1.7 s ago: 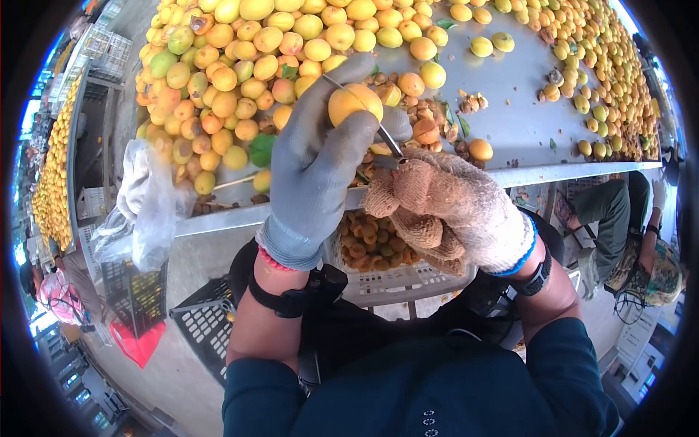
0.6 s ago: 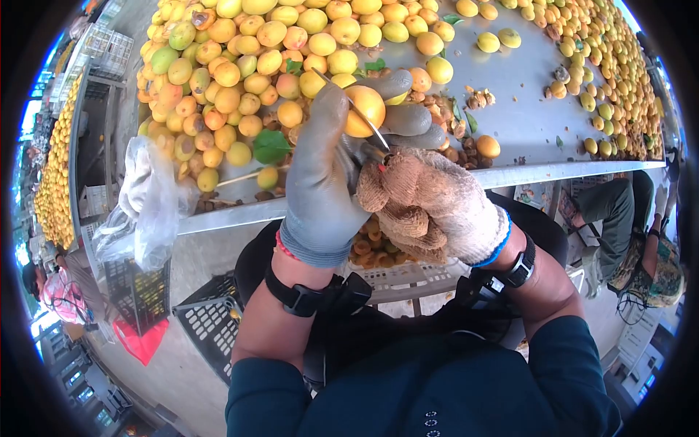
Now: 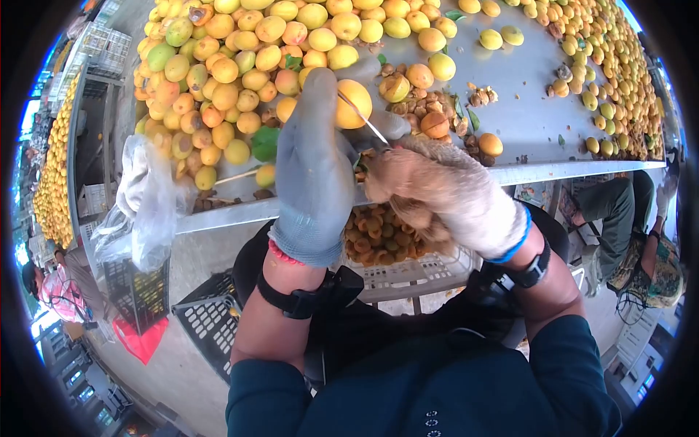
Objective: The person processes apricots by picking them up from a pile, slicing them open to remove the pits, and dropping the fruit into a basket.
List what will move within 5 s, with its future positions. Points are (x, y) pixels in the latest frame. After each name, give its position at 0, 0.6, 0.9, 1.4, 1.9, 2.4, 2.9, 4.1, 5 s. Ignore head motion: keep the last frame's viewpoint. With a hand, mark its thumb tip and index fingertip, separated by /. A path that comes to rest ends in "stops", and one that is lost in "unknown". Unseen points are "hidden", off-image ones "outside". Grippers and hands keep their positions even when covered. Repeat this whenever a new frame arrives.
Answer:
curved knife with red handle: (377, 133) (384, 138) (459, 86) (442, 76) hidden hidden hidden (518, 95) (442, 154)
yellow apricot: (349, 104) (361, 106) (380, 122) (396, 123) (411, 156) (440, 166) (437, 128) hidden hidden
golden-orange apricot: (490, 144) (490, 144) hidden hidden hidden hidden hidden (481, 132) (420, 123)
left hand: (315, 81)/(365, 82) (336, 100)/(383, 71) (387, 130)/(380, 77) (381, 129)/(390, 91) (401, 118)/(440, 144) (448, 133)/(438, 119) (420, 93)/(439, 131) (455, 147)/(456, 108) (406, 131)/(420, 87)
right hand: (387, 165)/(378, 196) (419, 170)/(384, 198) (416, 127)/(419, 118) (419, 110)/(418, 122) (572, 53)/(561, 96) (520, 31)/(506, 63) (460, 56)/(446, 44) (498, 142)/(480, 131) (435, 204)/(418, 197)

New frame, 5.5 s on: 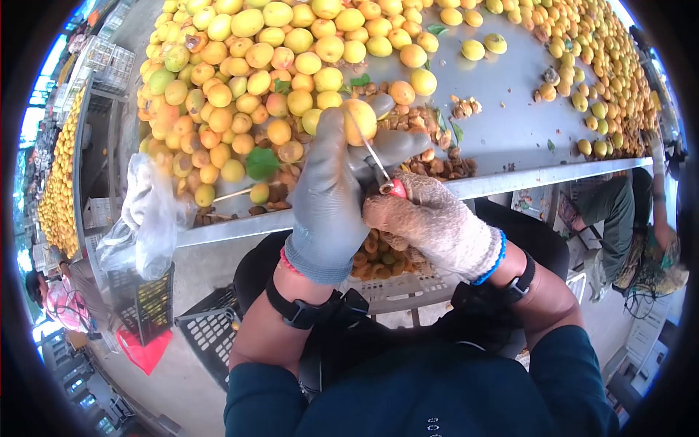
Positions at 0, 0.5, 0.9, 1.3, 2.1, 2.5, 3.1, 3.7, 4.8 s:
curved knife with red handle: (381, 168) (384, 151) (376, 168) (373, 162) (430, 100) (468, 74) (366, 129) (368, 143) (450, 83)
golden-orange apricot: (356, 122) (367, 129) (355, 132) (360, 139) (395, 160) (388, 148) (371, 167) (365, 182) (395, 235)
left hand: (321, 117)/(376, 99) (346, 117)/(370, 98) (324, 113)/(377, 117) (345, 136)/(380, 124) (383, 138)/(395, 116) (371, 138)/(394, 120) (366, 141)/(379, 153) (368, 157)/(380, 164) (387, 210)/(406, 200)
right hand: (370, 213)/(369, 225) (373, 190)/(377, 217) (363, 202)/(367, 220) (389, 203)/(360, 221) (408, 127)/(396, 155) (421, 111)/(412, 122) (389, 154)/(391, 132) (386, 181)/(386, 151) (432, 111)/(428, 112)

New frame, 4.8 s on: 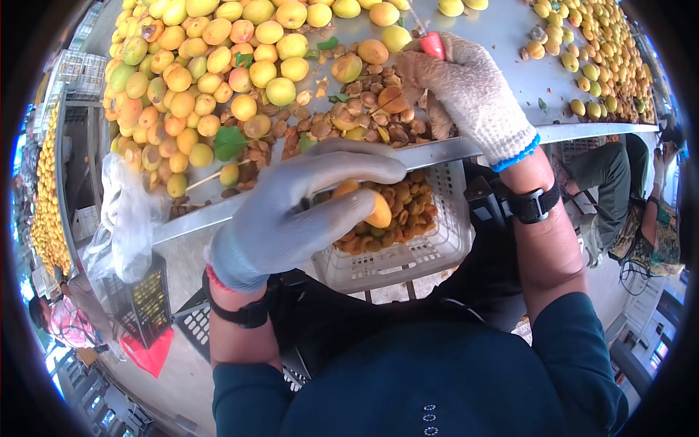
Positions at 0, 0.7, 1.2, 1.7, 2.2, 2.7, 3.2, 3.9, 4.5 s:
curved knife with red handle: (424, 32) (454, 31) (494, 34) (464, 57) (404, 107) (399, 120) (395, 110) (389, 99) (391, 103)
blemished yellow apricot: hidden hidden (382, 110) (376, 67) (349, 82) (347, 87) (363, 88) (362, 92) (367, 88)
left hand: (356, 177)/(379, 164) (378, 121)/(375, 101) (379, 114)/(375, 96) (344, 69)/(392, 38) (334, 87)/(341, 47) (353, 112)/(348, 34) (367, 114)/(347, 46) (343, 136)/(354, 104) (368, 121)/(361, 59)
right hand: (405, 63)/(402, 66) (444, 61)/(429, 57) (485, 59)/(468, 57) (463, 88)/(442, 109) (417, 153)/(393, 154) (422, 170)/(393, 150) (395, 155)/(376, 148) (400, 137)/(372, 161) (395, 147)/(376, 178)

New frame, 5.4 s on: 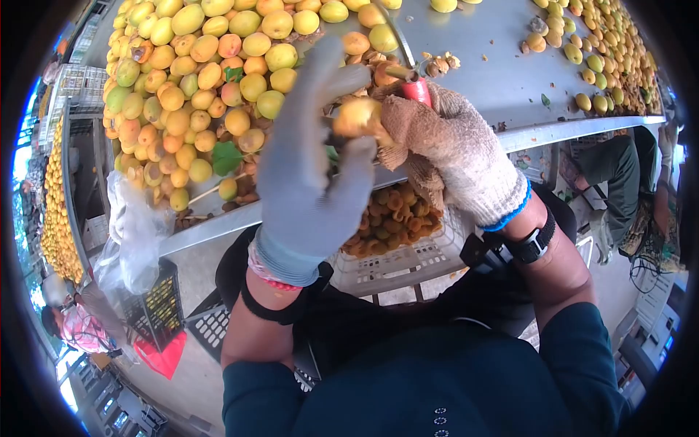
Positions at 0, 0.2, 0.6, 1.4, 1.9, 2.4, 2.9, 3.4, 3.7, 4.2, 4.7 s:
curved knife with red handle: (411, 66) (414, 60) (423, 74) (362, 136) (366, 144) (353, 144) (354, 135) (430, 56) (515, 20) outside (466, 10)
blemished yellow apricot: (359, 118) (362, 104) (327, 100) (326, 102) (327, 111) (324, 114) (327, 122) (314, 109) (354, 146) (414, 201) (372, 183)
left hand: (351, 139)/(328, 48) (354, 135)/(333, 57) (337, 124)/(317, 48) (303, 110)/(318, 54) (317, 117)/(323, 61) (312, 119)/(323, 71) (305, 118)/(332, 77) (291, 105)/(322, 64) (340, 132)/(375, 109) (419, 200)/(446, 189) (354, 146)/(403, 161)
right hand: (385, 114)/(380, 116) (386, 115)/(375, 124) (398, 123)/(386, 151) (352, 188)/(350, 183) (359, 198)/(351, 199) (346, 192)/(346, 189) (351, 179)/(347, 163) (408, 106)/(394, 117) (503, 39)/(501, 33) (490, 19)/(489, 14) (464, 52)/(463, 46)

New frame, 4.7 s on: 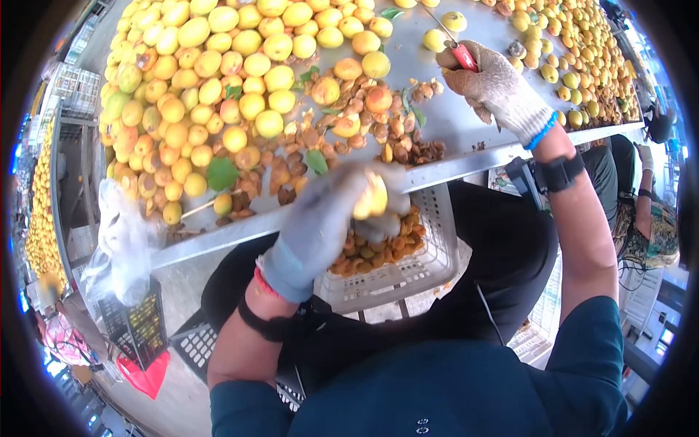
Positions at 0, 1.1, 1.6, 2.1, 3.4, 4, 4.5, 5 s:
curved knife with red handle: (452, 40) (348, 93) (373, 94) (390, 66) (353, 144) (336, 134) (320, 132) (302, 155)
blemished yellow apricot: (369, 197) (367, 245) (350, 206) (324, 176) hidden hidden hidden hidden
reddish-orange apricot: (378, 99) (378, 99) (378, 99) (393, 100) (317, 126) (312, 119) (310, 118) (276, 125)
left hand: (356, 162)/(395, 177) (375, 221)/(395, 234) (339, 213)/(365, 160) (317, 190)/(332, 152) (280, 130)/(319, 94) (306, 125)/(325, 93) (286, 122)/(305, 94) (257, 113)/(297, 109)
right hand: (449, 79)/(448, 73) (375, 110)/(375, 92) (390, 123)/(388, 100) (403, 92)/(388, 81) (375, 194)/(352, 184) (348, 172)/(329, 179) (324, 171)/(321, 199) (302, 183)/(303, 202)

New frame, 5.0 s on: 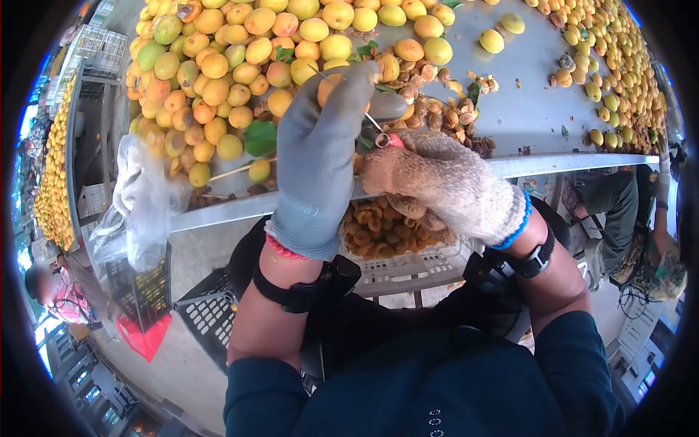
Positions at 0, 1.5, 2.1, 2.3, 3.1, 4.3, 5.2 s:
curved knife with red handle: (378, 129) (375, 105) (400, 120) (401, 111) (373, 119) (471, 64) hidden
reddish-orange apricot: (341, 93) (360, 90) (367, 107) (375, 97) (356, 95) (379, 108) (406, 139)
left hand: (339, 74)/(372, 79) (323, 69)/(385, 79) (324, 73)/(386, 84) (338, 71)/(396, 88) (332, 62)/(381, 77) (356, 77)/(400, 82) (385, 89)/(415, 131)
right hand: (378, 159)/(368, 180) (386, 148)/(361, 156) (416, 163)/(384, 166) (410, 159)/(389, 172) (372, 162)/(362, 184) (448, 103)/(440, 118) (502, 1)/(480, 29)

